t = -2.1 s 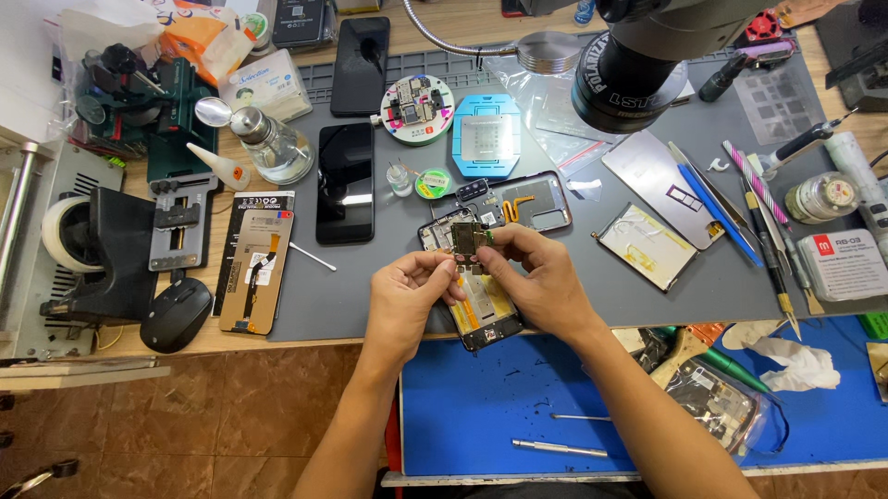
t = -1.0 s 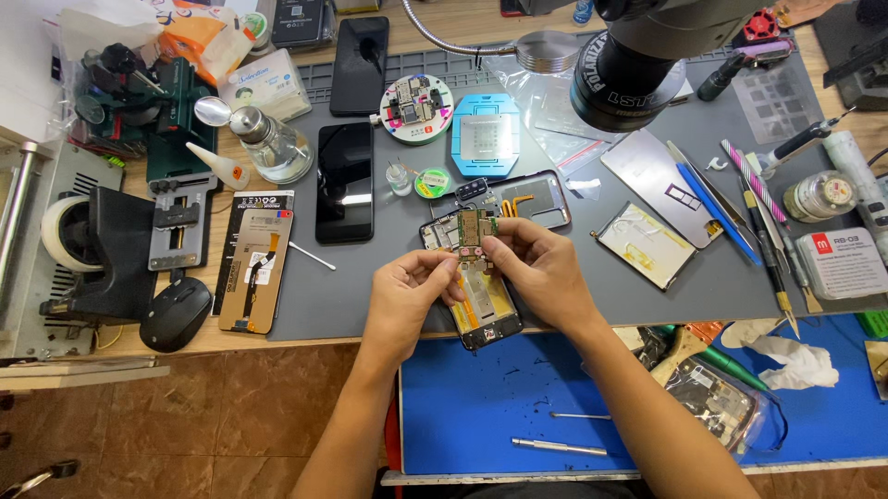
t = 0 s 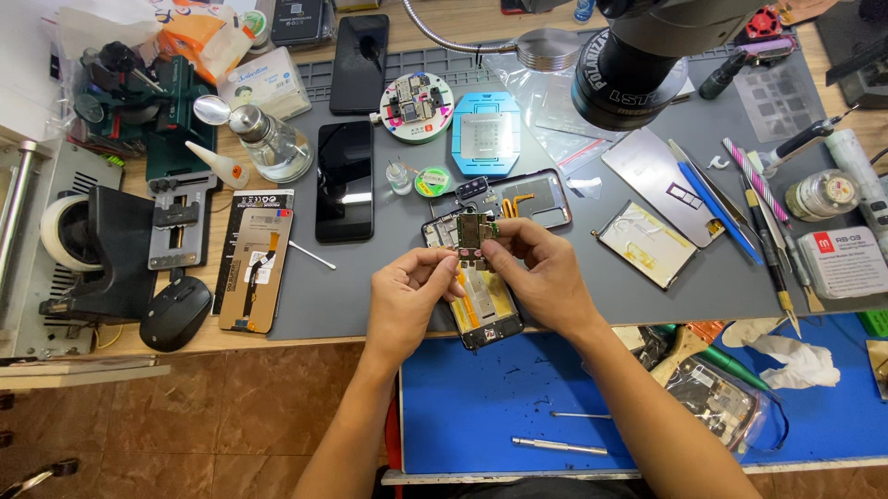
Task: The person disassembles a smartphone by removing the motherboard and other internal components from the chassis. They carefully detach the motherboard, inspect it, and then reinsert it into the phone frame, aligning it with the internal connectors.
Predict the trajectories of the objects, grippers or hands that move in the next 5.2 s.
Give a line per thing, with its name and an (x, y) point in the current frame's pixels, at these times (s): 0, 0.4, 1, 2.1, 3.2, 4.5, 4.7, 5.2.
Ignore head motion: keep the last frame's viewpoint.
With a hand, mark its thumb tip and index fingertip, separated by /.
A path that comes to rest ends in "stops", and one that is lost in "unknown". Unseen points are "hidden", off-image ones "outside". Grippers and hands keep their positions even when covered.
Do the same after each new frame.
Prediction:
green motherboard with copper foil: (472, 237) (471, 240) (470, 241) (469, 241) (468, 242) (469, 245) (471, 250) (461, 253)
left hand: (454, 259)/(458, 255) (453, 261)/(457, 257) (451, 263)/(453, 259) (451, 262)/(453, 259) (451, 264)/(453, 259) (480, 289)/(463, 236) (476, 287)/(463, 237) (468, 293)/(463, 248)

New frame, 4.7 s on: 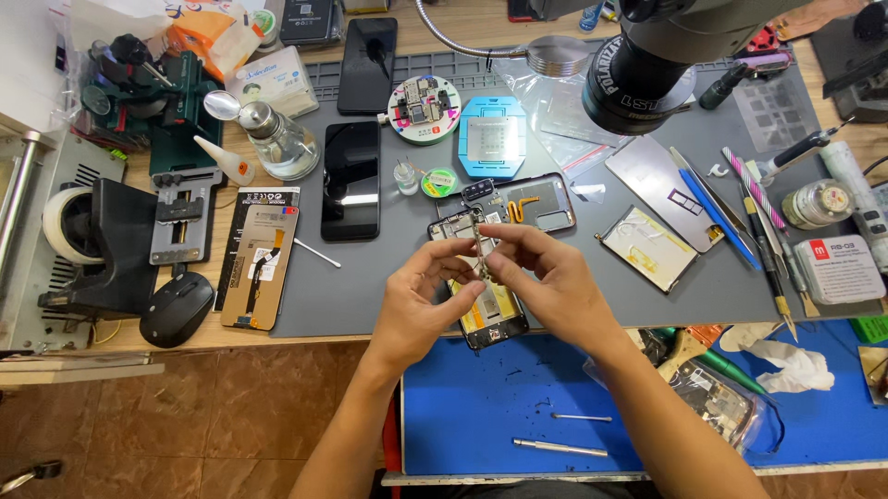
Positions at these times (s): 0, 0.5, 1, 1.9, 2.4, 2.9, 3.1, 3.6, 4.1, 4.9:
green motherboard with copper foil: (479, 249) (469, 252) (471, 229) (471, 229) (471, 230) (475, 233) (474, 232) (467, 227) (468, 227) (491, 230)
left hand: (483, 286)/(471, 236) (475, 292)/(470, 248) (458, 271)/(456, 240) (462, 265)/(462, 257) (446, 258)/(450, 254) (441, 260)/(450, 251) (444, 261)/(449, 251) (441, 253)/(443, 247) (435, 251)/(445, 244) (475, 286)/(445, 237)
right hand: (492, 261)/(485, 229) (487, 242)/(491, 218) (502, 216)/(499, 213) (499, 220)/(496, 217) (500, 232)/(501, 227) (504, 237)/(504, 233) (502, 235)/(503, 230) (494, 229)/(496, 224) (496, 230)/(499, 225) (517, 236)/(523, 230)

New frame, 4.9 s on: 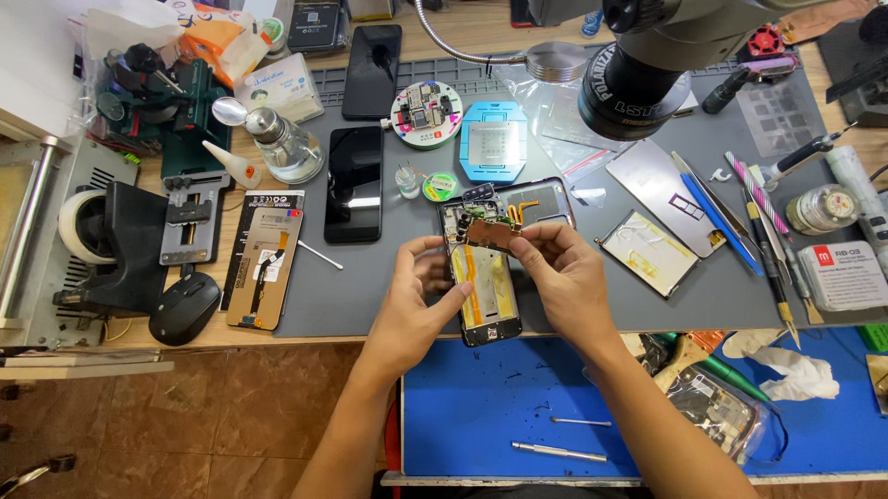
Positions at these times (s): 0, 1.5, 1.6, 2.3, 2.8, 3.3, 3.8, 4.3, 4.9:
green motherboard with copper foil: (490, 233) (499, 235) (498, 234) (510, 224) (514, 214) (514, 207) (510, 213) (504, 226) (505, 225)
open phone chassis with orange flex cable: (481, 274) (492, 296) (492, 296) (505, 299) (509, 285) (506, 274) (503, 275) (499, 278) (504, 287)
left hand: (473, 289)/(444, 240) (474, 285)/(482, 256) (471, 286)/(478, 258) (458, 284)/(481, 254) (477, 340)/(483, 245) (469, 318)/(482, 247) (468, 289)/(481, 254) (462, 277)/(470, 288) (481, 291)/(480, 235)
right hand: (516, 239)/(522, 233) (529, 237)/(539, 227) (530, 236)/(540, 226) (535, 226)/(546, 220) (538, 215)/(548, 212) (538, 209)/(548, 206) (537, 214)/(547, 211) (529, 236)/(542, 229) (531, 232)/(542, 227)

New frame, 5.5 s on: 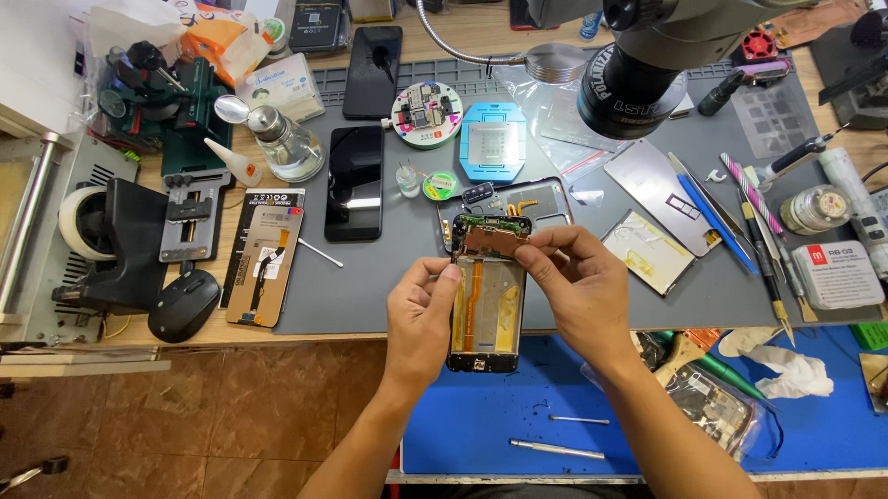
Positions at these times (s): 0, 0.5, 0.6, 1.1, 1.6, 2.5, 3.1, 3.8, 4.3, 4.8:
left hand: (454, 269)/(468, 275) (450, 263)/(474, 260) (446, 267)/(470, 266) (448, 270)/(467, 268) (447, 268)/(468, 253) (458, 265)/(481, 248) (457, 267)/(478, 246) (456, 272)/(478, 251) (459, 271)/(481, 250) (466, 272)/(485, 243)
right hand: (516, 247)/(528, 240) (511, 259)/(524, 247) (508, 262)/(521, 250) (510, 266)/(522, 254) (512, 262)/(526, 251) (520, 252)/(527, 243) (524, 253)/(528, 248) (520, 253)/(527, 253) (517, 251)/(530, 255) (522, 247)/(540, 257)

